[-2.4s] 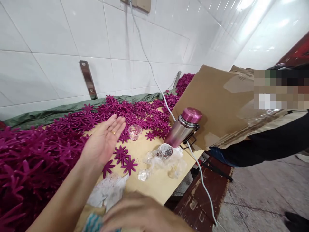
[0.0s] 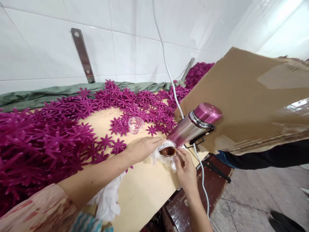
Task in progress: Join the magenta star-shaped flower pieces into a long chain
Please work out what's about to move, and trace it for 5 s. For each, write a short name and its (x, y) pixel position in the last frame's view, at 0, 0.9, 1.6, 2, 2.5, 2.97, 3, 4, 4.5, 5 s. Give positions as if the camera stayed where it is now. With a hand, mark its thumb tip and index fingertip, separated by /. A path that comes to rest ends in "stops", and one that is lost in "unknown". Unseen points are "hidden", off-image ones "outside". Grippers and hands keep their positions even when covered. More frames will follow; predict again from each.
pink and steel thermos body: (186, 130) (191, 131) (213, 178) (203, 173) (197, 165) (197, 163) (197, 163) (198, 164) (204, 169) (203, 152)
pink thermos lid: (208, 113) (210, 109) (160, 148) (156, 143) (156, 136) (157, 136) (158, 136) (159, 133) (180, 132) (213, 118)
left hand: (153, 148)/(167, 143) (219, 122)/(211, 99) (163, 163)/(163, 142) (158, 157)/(157, 138) (159, 149)/(157, 131) (162, 149)/(160, 129) (162, 149)/(160, 128) (165, 147)/(162, 126) (189, 148)/(183, 124) (233, 138)/(214, 110)
right hand: (176, 156)/(177, 149) (178, 128)/(199, 120) (196, 180)/(207, 157) (193, 177)/(194, 155) (193, 173)/(193, 152) (195, 171)/(194, 150) (195, 171)/(194, 150) (196, 171)/(194, 150) (191, 170)/(200, 151) (190, 149)/(207, 132)

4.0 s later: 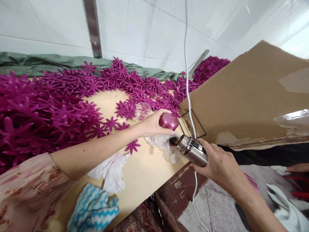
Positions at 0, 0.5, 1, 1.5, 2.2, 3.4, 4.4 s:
pink and steel thermos body: (198, 155) (203, 159) (207, 143) (194, 126) (189, 126) (193, 120) (193, 120)
pink thermos lid: (168, 121) (191, 122) (229, 110) (229, 102) (218, 107) (225, 105) (220, 106)
left hand: (175, 135)/(171, 114) (203, 138)/(196, 114) (257, 132)/(238, 103) (230, 119)/(247, 90) (217, 115)/(234, 97) (210, 126)/(207, 107) (210, 126)/(207, 106)
right hand: (196, 160)/(197, 142) (193, 159)/(203, 143) (199, 139)/(217, 126) (190, 121)/(210, 112) (189, 122)/(208, 112) (220, 108)/(231, 92) (222, 109)/(228, 94)

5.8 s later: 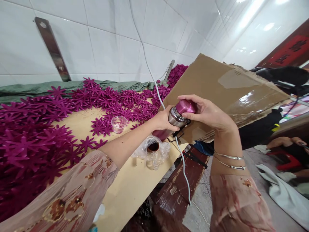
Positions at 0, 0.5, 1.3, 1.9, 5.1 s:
left hand: (179, 130)/(178, 110) (180, 131)/(179, 111) (180, 130)/(179, 110) (180, 130)/(178, 109) (68, 209)/(82, 199)
right hand: (183, 116)/(178, 100) (184, 120)/(178, 102) (183, 114)/(187, 99) (183, 110)/(194, 95) unknown

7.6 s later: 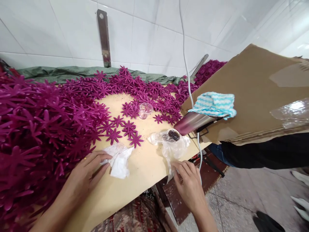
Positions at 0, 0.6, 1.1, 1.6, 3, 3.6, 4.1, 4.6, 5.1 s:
clear plastic bag: (171, 146) (162, 151) stops
magenta star-shaped flower piece: (136, 140) (136, 140) (136, 140) (136, 140) (115, 122) (112, 125) (112, 127) (107, 137) (129, 130)
left hand: (107, 164)/(110, 159) (112, 171)/(111, 164) (117, 175)/(118, 166) (114, 174)/(120, 165) (25, 59)/(41, 108) outside unknown
right hand: (179, 170)/(173, 165) (179, 159)/(174, 151) (128, 156)/(125, 154) (137, 140)/(138, 136) (117, 122)/(116, 117) (114, 125)/(111, 120) (117, 125)/(113, 118) (103, 137)/(97, 133) (139, 110)/(141, 116)

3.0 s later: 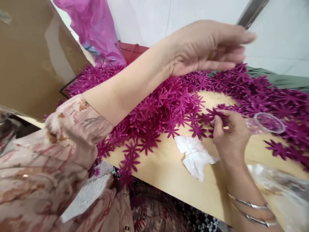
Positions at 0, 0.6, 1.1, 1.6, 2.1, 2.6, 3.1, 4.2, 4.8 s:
magenta star-shaped flower piece: (216, 117) (212, 118) (210, 120) (203, 127) (220, 133) (220, 133) (202, 115) (204, 121) (208, 122)
magenta star-shaped flower piece: (198, 130) (198, 130) (198, 130) (200, 129) (202, 128) (199, 126) (192, 125) (197, 124) (200, 125)
left hand: (236, 21)/(201, 73) (122, 144)/(124, 148) unknown
right hand: (216, 118)/(216, 113) (212, 118)/(209, 113) (213, 121)/(211, 112) (199, 124)/(196, 117) (253, 117)/(245, 127) (245, 115)/(248, 128) (199, 122)/(191, 120) (201, 126)/(199, 120) (209, 122)/(206, 120)

